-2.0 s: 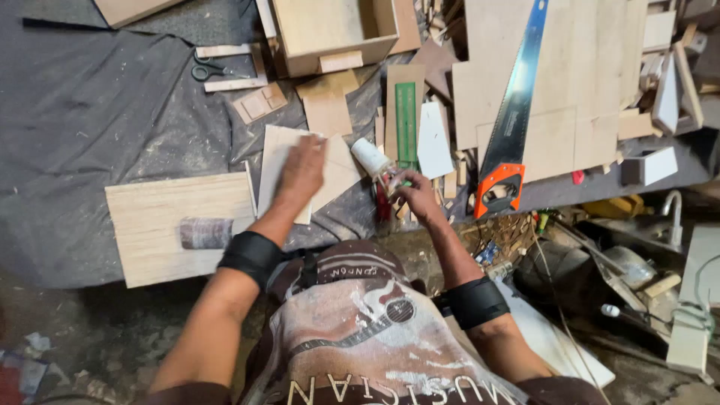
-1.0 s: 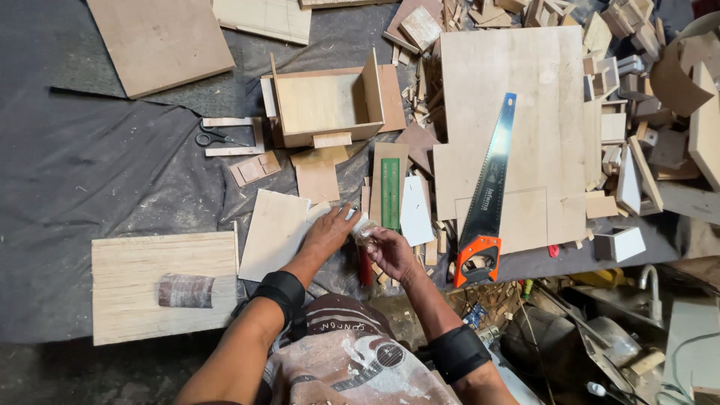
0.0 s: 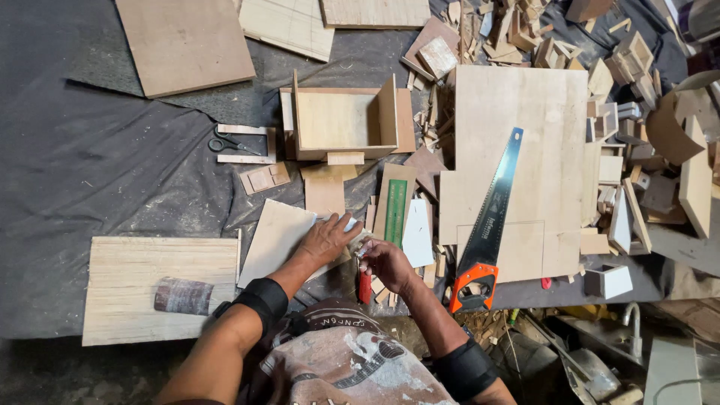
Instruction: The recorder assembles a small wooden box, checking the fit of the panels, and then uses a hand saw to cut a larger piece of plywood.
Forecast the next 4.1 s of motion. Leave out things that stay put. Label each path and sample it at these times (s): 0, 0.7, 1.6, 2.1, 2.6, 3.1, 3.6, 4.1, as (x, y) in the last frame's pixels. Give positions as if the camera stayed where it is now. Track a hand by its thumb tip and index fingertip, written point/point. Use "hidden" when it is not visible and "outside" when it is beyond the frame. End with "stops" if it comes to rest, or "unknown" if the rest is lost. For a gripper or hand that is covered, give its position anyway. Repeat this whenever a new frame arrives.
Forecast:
white plastic glue cup with stick: (358, 234) (351, 230) (282, 226) (278, 221) stops
left hand: (342, 237)/(359, 223) (340, 235)/(358, 220) (286, 225)/(275, 208) (284, 222)/(270, 205) stops
right hand: (373, 251)/(365, 248) (369, 244)/(359, 240) (353, 110)/(338, 81) (342, 110)/(326, 86) (336, 108)/(319, 84) (352, 91)/(353, 77) (367, 101)/(367, 87) (371, 119)/(378, 118)

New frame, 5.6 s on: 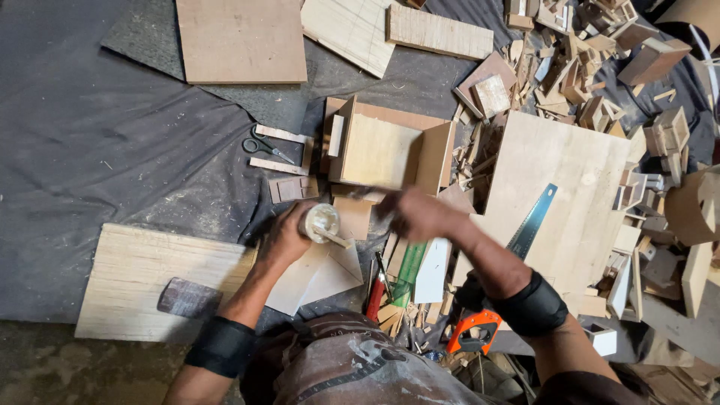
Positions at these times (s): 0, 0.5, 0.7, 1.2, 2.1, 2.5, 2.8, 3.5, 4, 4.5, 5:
white plastic glue cup with stick: (319, 223) (313, 218) (311, 219) (310, 220) (302, 223) (302, 225) (316, 217) (366, 269) (374, 247) (362, 235) (357, 237)
left hand: (315, 226)/(316, 203) (309, 223)/(307, 199) (308, 224)/(306, 201) (308, 225)/(305, 201) (303, 226)/(297, 204) (303, 227)/(297, 205) (315, 222)/(311, 199) (363, 276)/(362, 251) (378, 263)/(370, 229) (368, 248)/(356, 216) (361, 246)/(354, 220)
right hand: (398, 227)/(380, 219) (416, 131)/(412, 107) (418, 136)/(416, 115) (411, 138)/(416, 119) (371, 131)/(371, 133) (373, 130)/(372, 132) (409, 139)/(388, 124) (368, 294)/(389, 247) (387, 299)/(396, 254) (391, 298)/(388, 264) (383, 289)/(377, 282)

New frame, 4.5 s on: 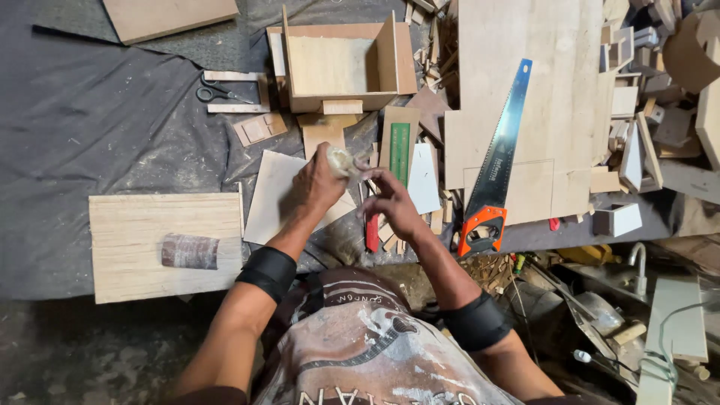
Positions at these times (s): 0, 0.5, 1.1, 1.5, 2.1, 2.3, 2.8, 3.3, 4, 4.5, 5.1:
white plastic glue cup with stick: (340, 163) (338, 169) (341, 179) (339, 167) (342, 172) (338, 166) (338, 166) (324, 166) (172, 131) (176, 133) (169, 138)
small pale rectangular plywood panel: (277, 199) (277, 199) (277, 199) (277, 199) (277, 199) (277, 199) (277, 199) (277, 199) (277, 199) (277, 199) (286, 178)
left hand: (350, 175)/(329, 145) (343, 176)/(328, 151) (326, 180)/(334, 158) (339, 169)/(324, 142) (346, 176)/(327, 145) (343, 173)/(321, 143) (331, 171)/(325, 145) (331, 174)/(315, 144) (206, 138)/(166, 121) (212, 146)/(164, 122) (294, 186)/(269, 169)
right hand: (374, 209)/(364, 178) (372, 209)/(367, 206) (379, 204)/(380, 209) (387, 211)/(372, 198) (373, 208)/(354, 166) (373, 212)/(348, 181) (370, 198)/(348, 169) (356, 221)/(345, 173) (361, 195)/(357, 171) (345, 179)/(338, 157) (331, 152)/(328, 132)

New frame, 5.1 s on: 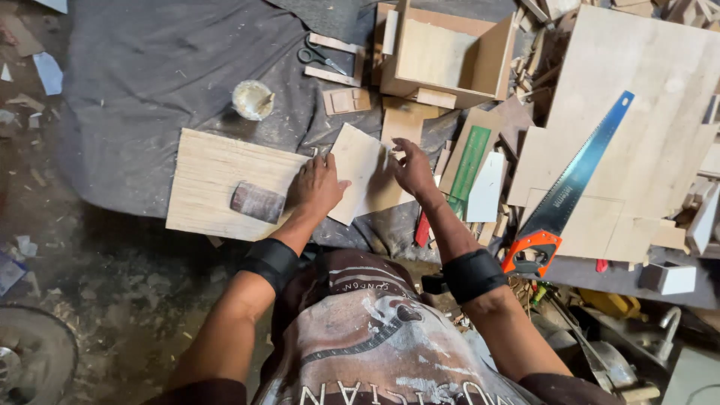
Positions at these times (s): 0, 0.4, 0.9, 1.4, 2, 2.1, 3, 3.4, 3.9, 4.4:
small pale rectangular plywood panel: (349, 174) (362, 181) (464, 161) (539, 14) outside outside (460, 2) (462, 4) (458, 12) (461, 10)
left hand: (348, 182)/(330, 160) (347, 182)/(335, 159) (401, 147)/(412, 136) (493, 26)/(505, 17) (406, 27)/(379, 11) (412, 32)/(385, 11) (409, 33)/(398, 19) (407, 35)/(397, 21) stops
right hand: (391, 158)/(394, 138) (426, 185)/(430, 163) (506, 157)/(513, 138) (524, 41)/(529, 5) (497, 6)/(491, 1) (492, 10)/(487, 5) (477, 27)/(471, 22) (478, 29)/(469, 27) (473, 37)/(466, 28) (475, 36)/(471, 29)

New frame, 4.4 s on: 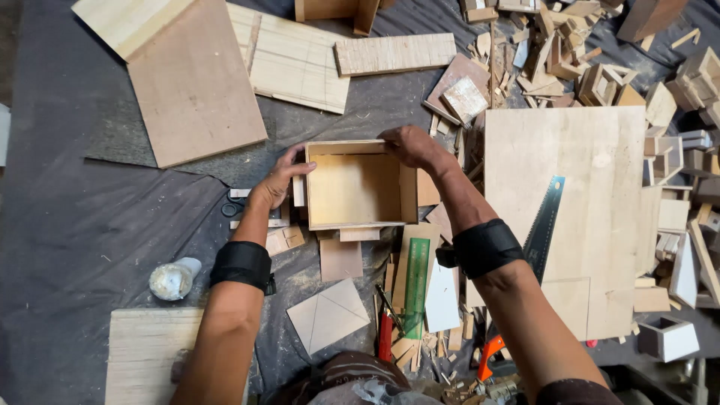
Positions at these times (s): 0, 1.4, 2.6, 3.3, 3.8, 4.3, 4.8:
small pale rectangular plywood panel: (352, 147) (374, 148) (358, 151) (357, 147) (360, 150) (365, 150) (374, 154)
left hand: (315, 166)/(309, 145) (349, 146)/(366, 140) (312, 155)/(313, 151) (352, 193)/(358, 188) (356, 198)/(357, 188) (364, 201)/(364, 194) (364, 196)/(361, 194)
right hand: (384, 146)/(381, 138) (409, 162)/(408, 150) (413, 144)/(400, 147) (380, 121)/(376, 136) (361, 145)/(352, 143) (342, 135)/(354, 145) (353, 149)/(338, 145)

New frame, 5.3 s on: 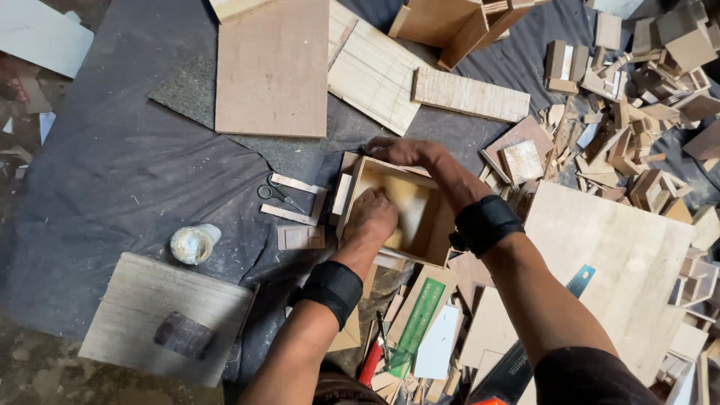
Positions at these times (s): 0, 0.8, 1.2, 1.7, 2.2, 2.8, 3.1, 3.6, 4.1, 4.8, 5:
left hand: (387, 213)/(385, 210) (406, 229)/(408, 218) (404, 231)/(409, 221) (351, 154)/(351, 132) (361, 158)/(366, 143) (360, 154)/(363, 139) (359, 153)/(363, 138) (365, 143)/(360, 138) stops
right hand: (374, 160)/(368, 150) (427, 191)/(414, 180) (425, 180)/(424, 175) (469, 180)/(455, 176) (466, 178)/(453, 175) (463, 177)/(452, 172) stops

